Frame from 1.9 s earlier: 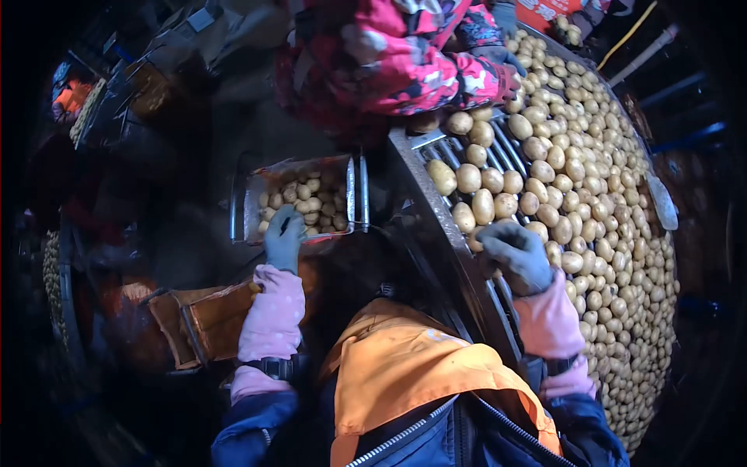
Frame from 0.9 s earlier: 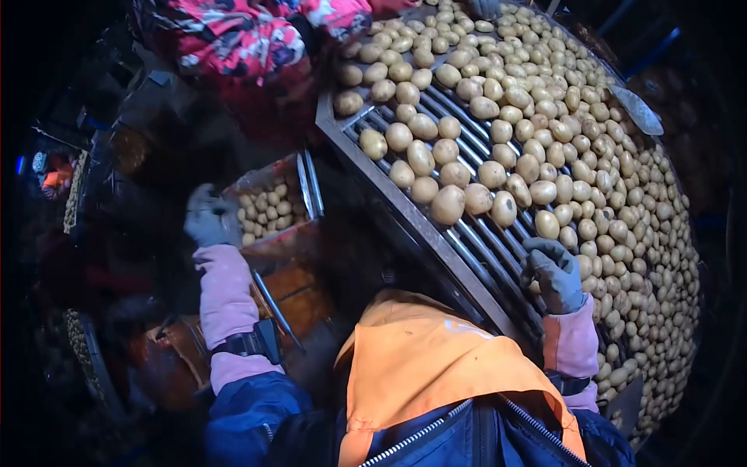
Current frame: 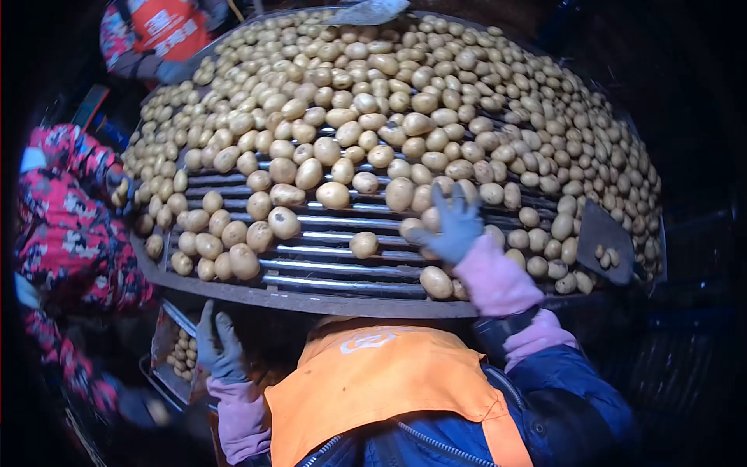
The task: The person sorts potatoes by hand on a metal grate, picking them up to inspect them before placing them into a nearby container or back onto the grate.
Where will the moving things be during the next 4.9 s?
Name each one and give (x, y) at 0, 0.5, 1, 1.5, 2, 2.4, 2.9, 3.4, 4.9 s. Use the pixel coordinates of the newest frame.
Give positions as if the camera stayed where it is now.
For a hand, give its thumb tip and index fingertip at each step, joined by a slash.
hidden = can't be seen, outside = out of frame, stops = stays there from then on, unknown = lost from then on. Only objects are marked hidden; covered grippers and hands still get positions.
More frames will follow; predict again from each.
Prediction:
small brownish potato: hidden hidden (315, 252) (287, 227) (337, 193) (368, 174) (262, 248) (164, 335) hidden
pale yellow potato: hidden hidden (460, 188) (428, 164) (409, 161) (394, 159) (383, 160) (152, 302) hidden
left hand: (220, 316)/(210, 303) (337, 255)/(356, 243) (318, 265)/(329, 239) (277, 192)/(293, 203) (396, 180)/(413, 153) (384, 155)/(383, 148) (386, 163)/(384, 160) (151, 317)/(152, 302) (291, 230)/(294, 208)
right hand: (413, 234)/(435, 185) (487, 278)/(493, 270) (416, 235)/(421, 208) (416, 183)/(429, 156) (419, 186)/(415, 169) (384, 178)/(383, 154) (377, 175)/(378, 158) (169, 317)/(160, 302) (393, 159)/(394, 151)

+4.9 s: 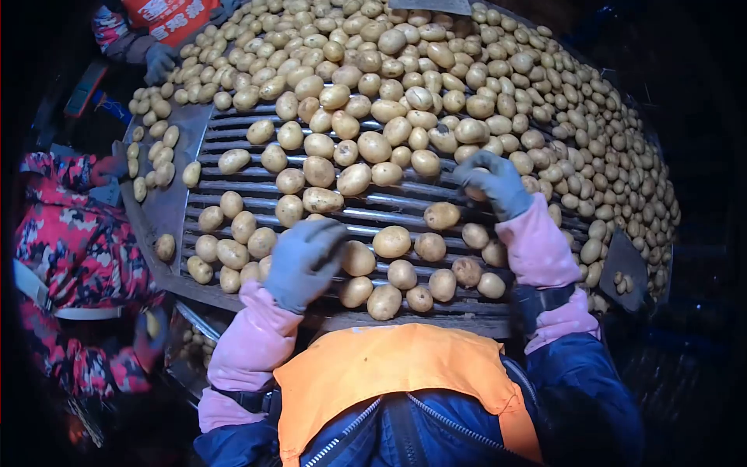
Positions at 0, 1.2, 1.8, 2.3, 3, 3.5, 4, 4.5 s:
round pale potato: (386, 174) (369, 151) (281, 210) hidden hidden hidden hidden hidden
round tan potato: (426, 163) (408, 142) (345, 178) (196, 363) hidden hidden hidden hidden
left hand: (340, 253)/(346, 230) (345, 156)/(347, 145) (278, 220)/(277, 181) (178, 381)/(177, 366) (364, 323)/(378, 299) (228, 236)/(223, 222) (375, 57)/(362, 40) (364, 111)/(348, 105)
right hand: (458, 180)/(459, 170) (394, 181)/(395, 169) (350, 198)/(340, 187) (183, 374)/(191, 365) (480, 307)/(491, 249) (306, 241)/(295, 177) (392, 39)/(408, 28) (372, 82)/(367, 72)

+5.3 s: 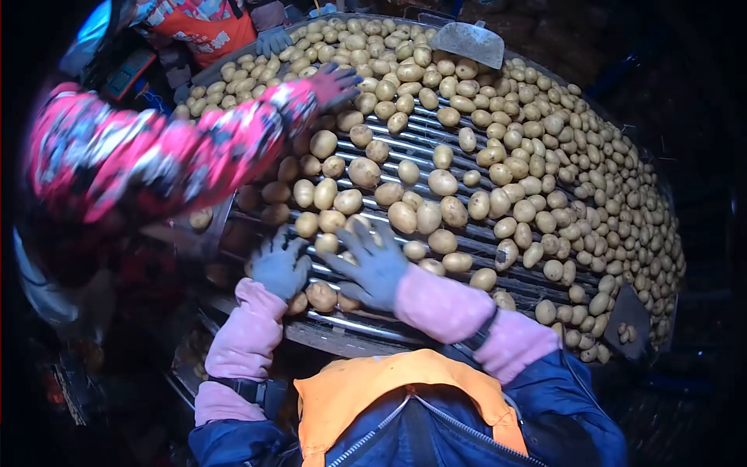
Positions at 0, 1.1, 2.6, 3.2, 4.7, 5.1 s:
large oval yellow potato: hidden hidden (438, 181) (457, 240) hidden hidden
left hand: (306, 261)/(302, 242) (364, 348)/(362, 335) (410, 245)/(426, 209) (407, 209)/(430, 213) (383, 331)/(404, 297) (358, 264)/(365, 236)
right hand: (344, 288)/(329, 253) (238, 381)/(224, 348) (436, 216)/(430, 199) (449, 265)/(449, 212) (564, 235)/(586, 228) (459, 229)/(468, 200)

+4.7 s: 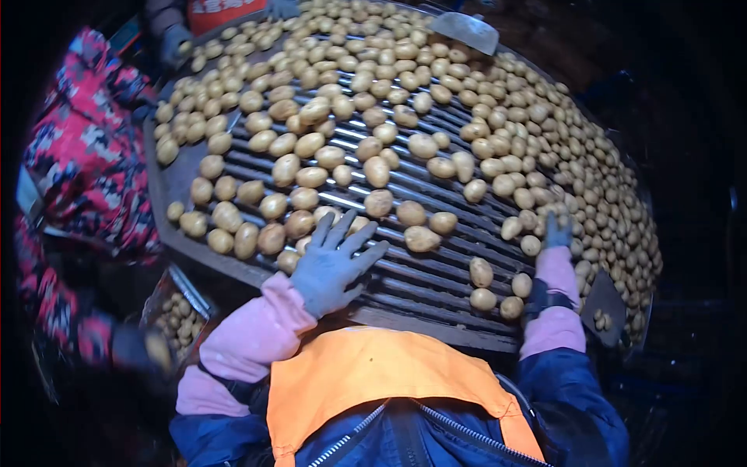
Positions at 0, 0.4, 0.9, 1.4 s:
oval tan potato: (377, 172) (377, 172) (370, 171) (321, 212)
left hand: (361, 282)/(385, 245) (340, 212)/(350, 182) (342, 189)/(350, 174) (298, 196)/(324, 182)
right hand: (542, 216)/(564, 212) (442, 186)/(451, 161) (386, 169)/(381, 156) (314, 208)/(313, 171)

